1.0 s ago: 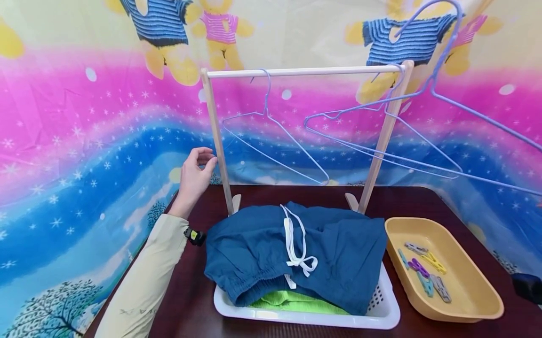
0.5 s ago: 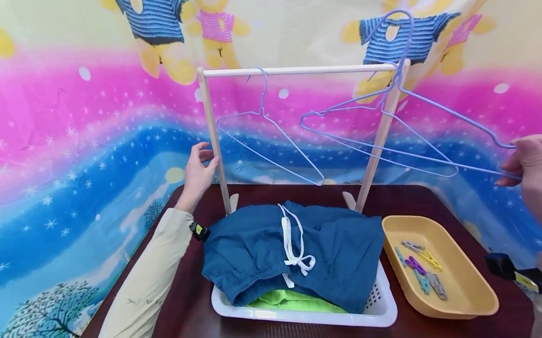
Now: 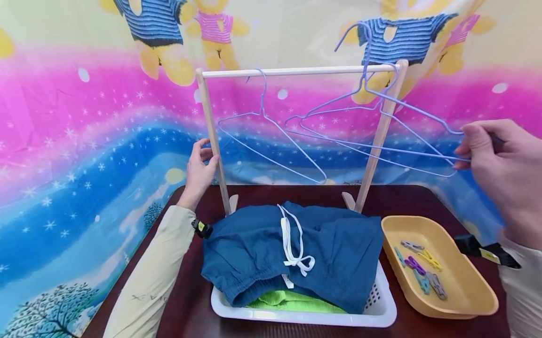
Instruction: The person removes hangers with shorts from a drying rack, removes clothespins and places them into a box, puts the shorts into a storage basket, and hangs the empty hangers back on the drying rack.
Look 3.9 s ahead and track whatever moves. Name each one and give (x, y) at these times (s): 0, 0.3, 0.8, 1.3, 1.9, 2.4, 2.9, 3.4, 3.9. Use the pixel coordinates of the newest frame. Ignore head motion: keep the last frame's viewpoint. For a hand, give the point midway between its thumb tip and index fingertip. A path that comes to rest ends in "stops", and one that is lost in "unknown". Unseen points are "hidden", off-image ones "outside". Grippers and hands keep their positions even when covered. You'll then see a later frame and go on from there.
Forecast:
purple wire hanger: (371, 120) (358, 120) (346, 126) (339, 136) (332, 143) stops
left hand: (216, 146) (216, 146) (217, 148) (217, 149) (217, 149) (212, 159) (218, 176) (227, 198) (235, 219)
right hand: (468, 129) (448, 125) (423, 128) (414, 144) (387, 170) (409, 183) (386, 201) (366, 211) (359, 211)

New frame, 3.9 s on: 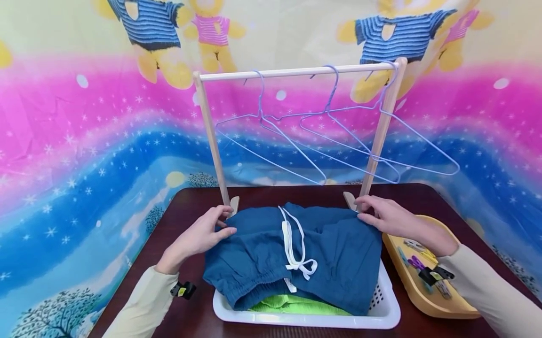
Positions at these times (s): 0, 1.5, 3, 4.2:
left hand: (236, 221) (235, 231) (246, 211) (263, 229)
right hand: (360, 211) (366, 219) (359, 212) (354, 225)

